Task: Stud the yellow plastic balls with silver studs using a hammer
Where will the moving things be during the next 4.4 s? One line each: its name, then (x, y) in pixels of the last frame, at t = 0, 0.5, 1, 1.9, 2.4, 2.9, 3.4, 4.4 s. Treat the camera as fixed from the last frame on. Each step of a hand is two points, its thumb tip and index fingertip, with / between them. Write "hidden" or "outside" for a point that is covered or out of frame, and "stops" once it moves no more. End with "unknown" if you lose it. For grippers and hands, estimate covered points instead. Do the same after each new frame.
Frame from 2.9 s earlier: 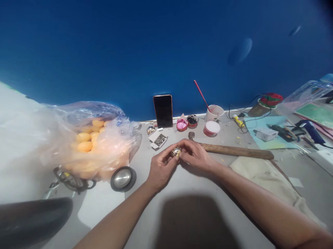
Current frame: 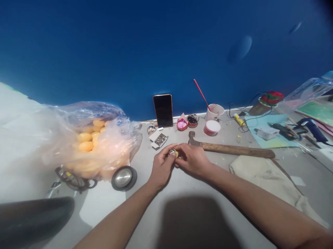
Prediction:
yellow ball with silver studs: (173, 154) (173, 154) (172, 154) (173, 156) (173, 155) (171, 155) (175, 152) (167, 151)
right hand: (175, 158)/(175, 152) (177, 158)/(173, 150) (176, 158)/(172, 151) (178, 157)/(176, 154) (180, 154)/(177, 153) (176, 159)/(173, 153) (174, 157)/(172, 149) (192, 145)/(186, 141)

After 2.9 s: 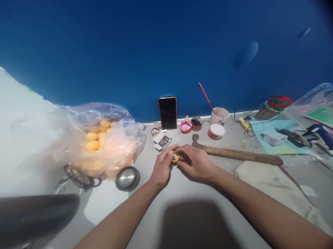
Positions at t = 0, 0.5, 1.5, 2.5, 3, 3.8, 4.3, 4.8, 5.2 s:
claw hammer with wooden handle: (233, 154) (233, 154) (233, 154) (233, 161) (221, 161) (210, 151) (209, 148) (210, 150) (208, 147)
left hand: (174, 150)/(180, 146) (175, 149)/(180, 145) (177, 153)/(176, 147) (181, 159)/(178, 148) (187, 163)/(184, 159) (183, 163)/(181, 161) stops
right hand: (180, 162)/(176, 156) (177, 159)/(176, 151) (196, 148)/(190, 144) (199, 154)/(200, 150) (193, 161)/(195, 155) (187, 154)/(190, 148) (188, 152)/(189, 144) stops

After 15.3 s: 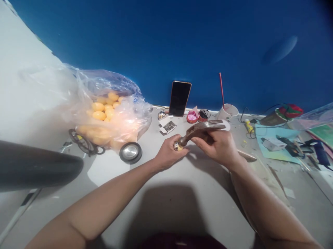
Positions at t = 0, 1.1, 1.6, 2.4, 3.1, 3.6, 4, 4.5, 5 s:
claw hammer with wooden handle: (215, 138) (217, 138) (214, 140) (217, 138) (213, 139) (218, 136) (230, 142) (224, 149) (224, 149)
left hand: (190, 149)/(183, 148) (190, 150)/(185, 147) (190, 150)/(184, 148) (191, 150)/(184, 148) (191, 151)/(184, 148) (192, 151)/(184, 148) (182, 137)/(182, 147) stops
right hand: (194, 138)/(198, 138) (194, 138)/(199, 138) (193, 138)/(197, 138) (194, 138)/(198, 138) (193, 138)/(197, 138) (196, 134)/(199, 133) (198, 136)/(200, 134) (196, 145)/(197, 142) (193, 142)/(191, 137)

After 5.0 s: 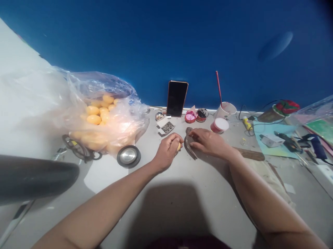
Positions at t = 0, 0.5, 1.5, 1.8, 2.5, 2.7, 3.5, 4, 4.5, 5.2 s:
small silver stud: hidden hidden hidden hidden hidden hidden hidden (170, 124) (175, 134) (173, 133)
left hand: (180, 138)/(182, 144) (180, 135)/(182, 145) (169, 131)/(181, 132) (189, 146)/(185, 135) (188, 153)/(187, 153) (189, 153)/(187, 154) (189, 154)/(187, 154) (185, 141)/(182, 146) (175, 130)/(175, 139) (177, 134)/(176, 140)
right hand: (192, 142)/(190, 138) (198, 144)/(200, 141) (177, 150)/(174, 139) (184, 146)/(179, 142) (167, 127)/(170, 126) (169, 128)/(170, 127) (169, 126)/(169, 128) (173, 125)/(172, 127) (180, 135)/(180, 138) (177, 134)/(175, 136)

